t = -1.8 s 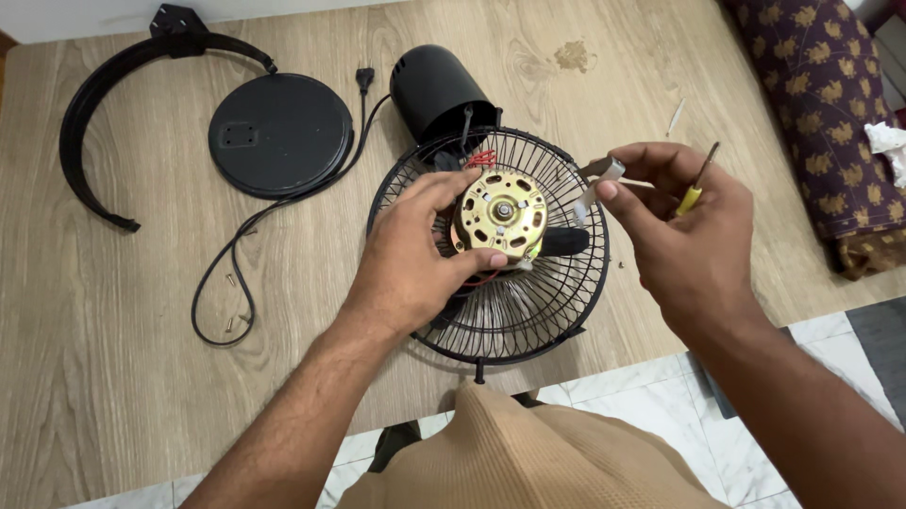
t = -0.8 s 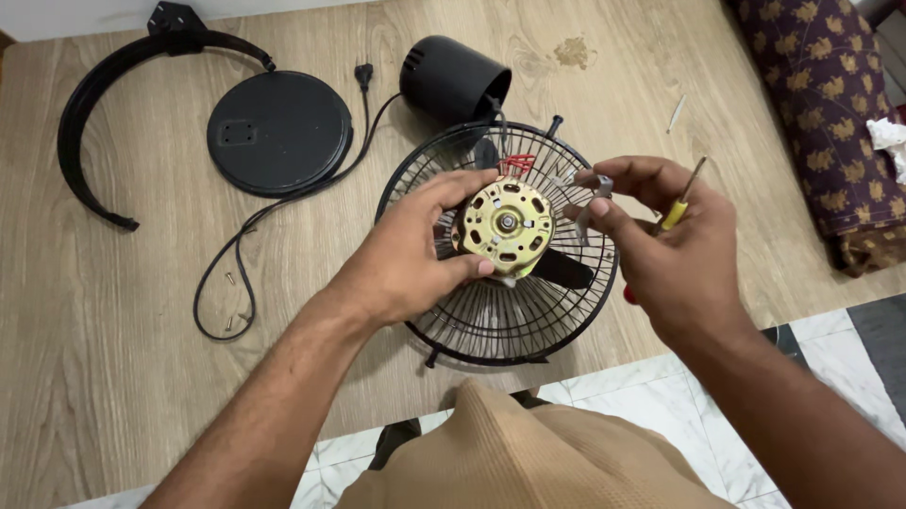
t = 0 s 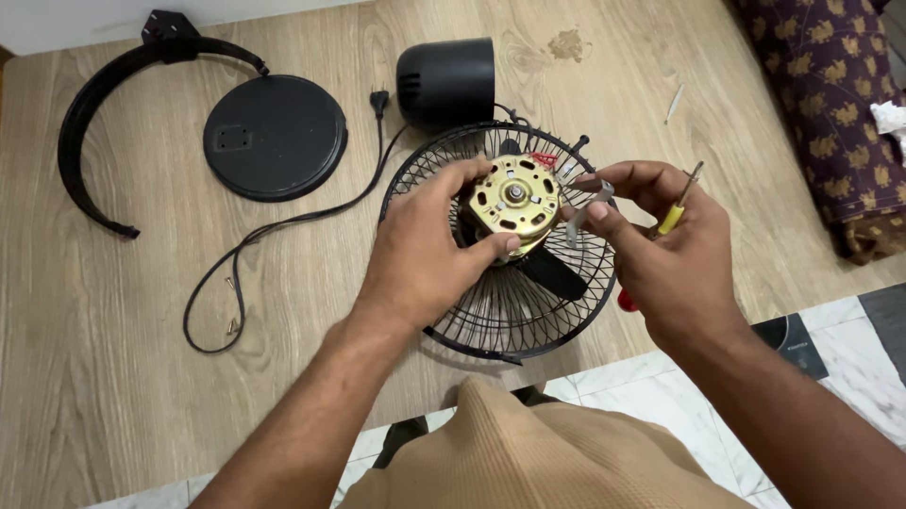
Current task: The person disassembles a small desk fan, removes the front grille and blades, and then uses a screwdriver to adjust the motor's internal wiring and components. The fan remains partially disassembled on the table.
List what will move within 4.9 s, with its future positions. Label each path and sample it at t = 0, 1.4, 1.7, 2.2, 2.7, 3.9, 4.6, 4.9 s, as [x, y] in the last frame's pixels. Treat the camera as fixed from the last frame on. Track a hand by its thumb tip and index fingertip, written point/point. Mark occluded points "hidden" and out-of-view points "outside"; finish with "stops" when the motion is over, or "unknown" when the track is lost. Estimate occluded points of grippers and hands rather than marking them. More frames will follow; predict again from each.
bent metal bracket: [592, 202] [527, 194] [526, 184] [521, 177] [514, 169] [529, 215] [567, 138] [550, 144]
red and yellow screwdriver: [670, 221] [627, 193] [624, 184] [616, 179] [667, 182] [640, 193] [651, 208] [642, 213]
left hand: [519, 244]/[485, 164] [499, 224]/[496, 195] [490, 211]/[490, 185] [501, 208]/[496, 192] [491, 201]/[485, 190] [476, 187]/[474, 185] [461, 174]/[458, 160] [474, 162]/[474, 142]
right hand: [593, 211]/[600, 185] [535, 197]/[551, 164] [534, 189]/[552, 160] [524, 189]/[547, 157] [592, 177]/[594, 148] [563, 213]/[558, 187] [597, 160]/[593, 162] [579, 172]/[583, 170]

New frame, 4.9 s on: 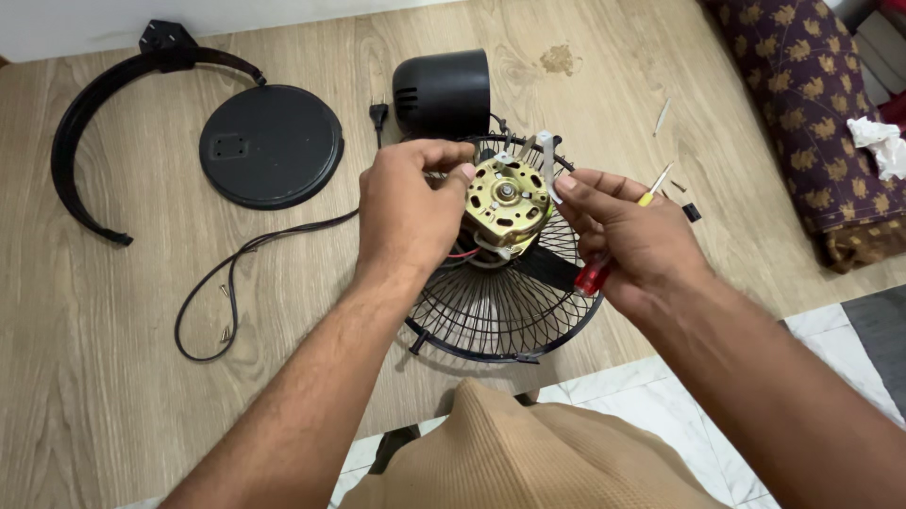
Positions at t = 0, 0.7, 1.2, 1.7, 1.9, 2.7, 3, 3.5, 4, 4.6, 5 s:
bent metal bracket: [541, 153] [539, 165] [521, 145] [531, 136] [573, 128] [526, 158] [517, 165] [538, 164] [509, 161] stops
red and yellow screwdriver: [630, 221] [638, 218] [645, 173] [641, 171] [645, 187] [624, 171] [621, 165] [637, 168] [612, 154] [642, 179] [629, 193]
left hand: [466, 170]/[467, 150] [483, 188]/[486, 153] [482, 193]/[475, 177] [482, 158]/[480, 140] [486, 151]/[487, 116] [462, 178]/[468, 161] [473, 198]/[473, 183] [476, 200]/[470, 175] [473, 202]/[477, 186] [478, 204]/[479, 186] [509, 227]/[472, 189]
right hand: [570, 180]/[573, 179] [567, 197]/[578, 186] [581, 157]/[578, 149] [564, 169]/[559, 151] [585, 169]/[570, 148] [556, 189]/[545, 175] [557, 184]/[544, 176] [573, 185]/[560, 177] [542, 177]/[538, 165] [572, 179]/[567, 178] [556, 195]/[558, 192]

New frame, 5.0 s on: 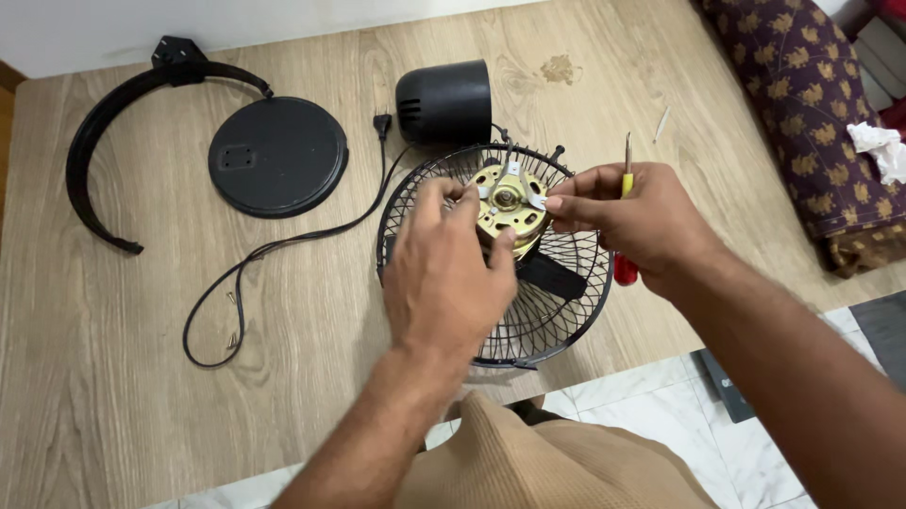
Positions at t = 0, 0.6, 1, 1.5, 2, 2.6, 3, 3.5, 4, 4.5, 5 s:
bent metal bracket: [512, 173] [509, 178] [518, 186] [516, 187] [513, 193] [516, 191] stops
red and yellow screwdriver: [627, 202] [619, 232] [676, 231] [641, 258] [687, 240] [642, 247] [637, 245] [625, 229] [616, 220] [605, 197] [611, 198]
small screw: hidden hidden [612, 266] [608, 276] [614, 235] [560, 225] [557, 228] [548, 223] [538, 225] stops
left hand: [508, 238]/[471, 201] [531, 216]/[470, 185] [532, 226]/[478, 186] [529, 229]/[480, 180] [517, 221]/[480, 181] [523, 222]/[485, 193] stops
right hand: [554, 205]/[557, 202] [549, 219]/[553, 220] [630, 209]/[618, 204] [613, 281]/[616, 272] [625, 236]/[625, 229] [573, 232]/[573, 225] [575, 229]/[564, 232] [560, 218]/[556, 231] [549, 222]/[548, 229] [535, 223]/[552, 233] [546, 212]/[559, 222]

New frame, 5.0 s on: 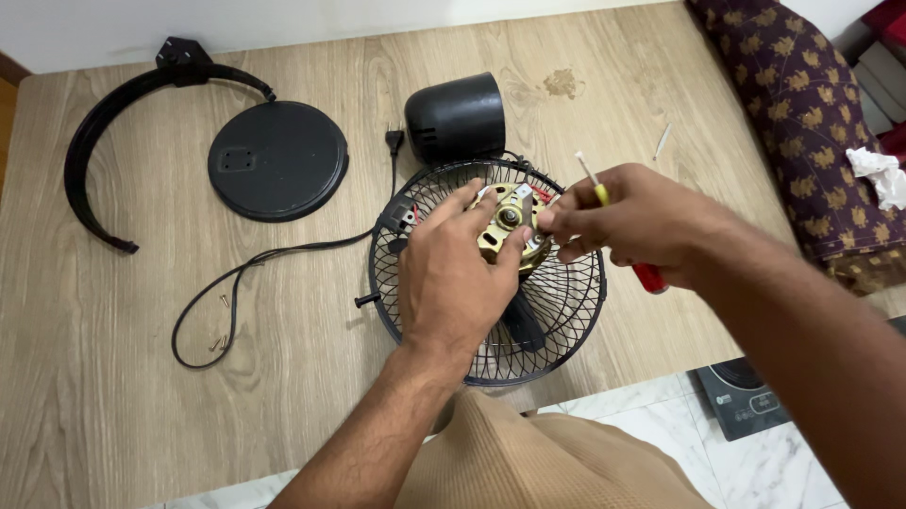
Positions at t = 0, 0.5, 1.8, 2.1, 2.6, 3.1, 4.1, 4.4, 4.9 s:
red and yellow screwdriver: [612, 212] [658, 210] [603, 176] [596, 178] [573, 183] [580, 182] [584, 181] [581, 180] [588, 174]
right hand: [547, 224]/[560, 234] [668, 195]/[651, 194] [603, 187]/[619, 131] [597, 190]/[614, 113] [588, 191]/[570, 113] [568, 192]/[579, 143] [596, 187]/[582, 132] [593, 180]/[577, 106] [578, 168]/[609, 105]

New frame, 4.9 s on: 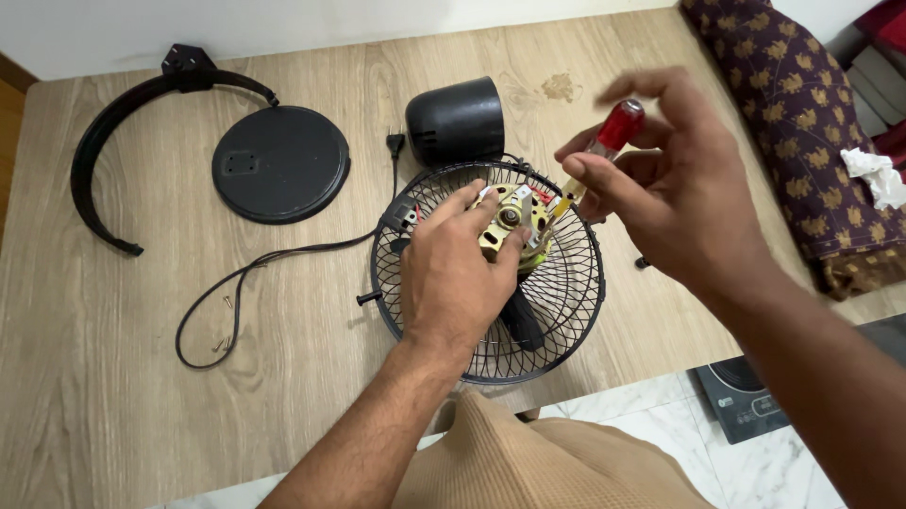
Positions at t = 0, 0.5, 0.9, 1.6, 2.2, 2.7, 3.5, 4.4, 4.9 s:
right hand: [575, 167]/[604, 105] [577, 190]/[596, 134] [594, 185]/[575, 118] [579, 184]/[573, 122] [614, 151]/[584, 98] [576, 173]/[596, 148] [624, 177]/[580, 99] [566, 190]/[593, 147] [583, 181]/[563, 118]

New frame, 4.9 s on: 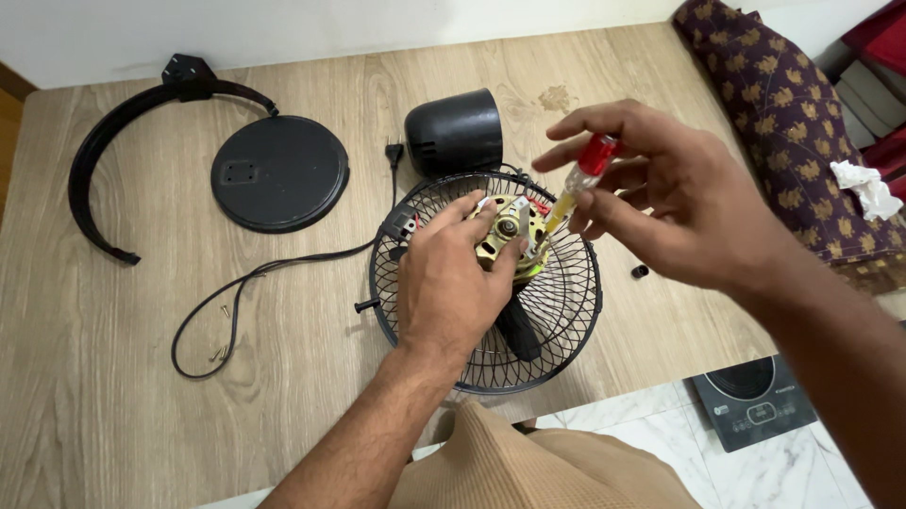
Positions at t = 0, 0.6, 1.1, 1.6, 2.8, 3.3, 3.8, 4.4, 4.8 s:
bent metal bracket: [521, 212] [523, 213] [529, 220] [529, 218] [530, 212] [535, 205] [543, 213] [540, 217] [531, 216]
red and yellow screwdriver: [576, 187] [567, 167] [562, 176] [583, 187] [573, 188] [590, 189] [592, 199] [589, 218] [582, 199]
left hand: [520, 244]/[494, 207] [519, 244]/[496, 210] [527, 248]/[508, 214] [522, 247]/[502, 210] [523, 243]/[502, 208] [528, 235]/[507, 201] [532, 240]/[512, 206] [528, 244]/[509, 210] [525, 250]/[500, 207]
right hand: [578, 192]/[559, 131] [574, 172]/[559, 116] [551, 187]/[562, 137] [578, 205]/[575, 143] [562, 211]/[571, 154] [590, 201]/[577, 174] [603, 215]/[572, 192] [585, 219]/[602, 201] [589, 217]/[562, 199]

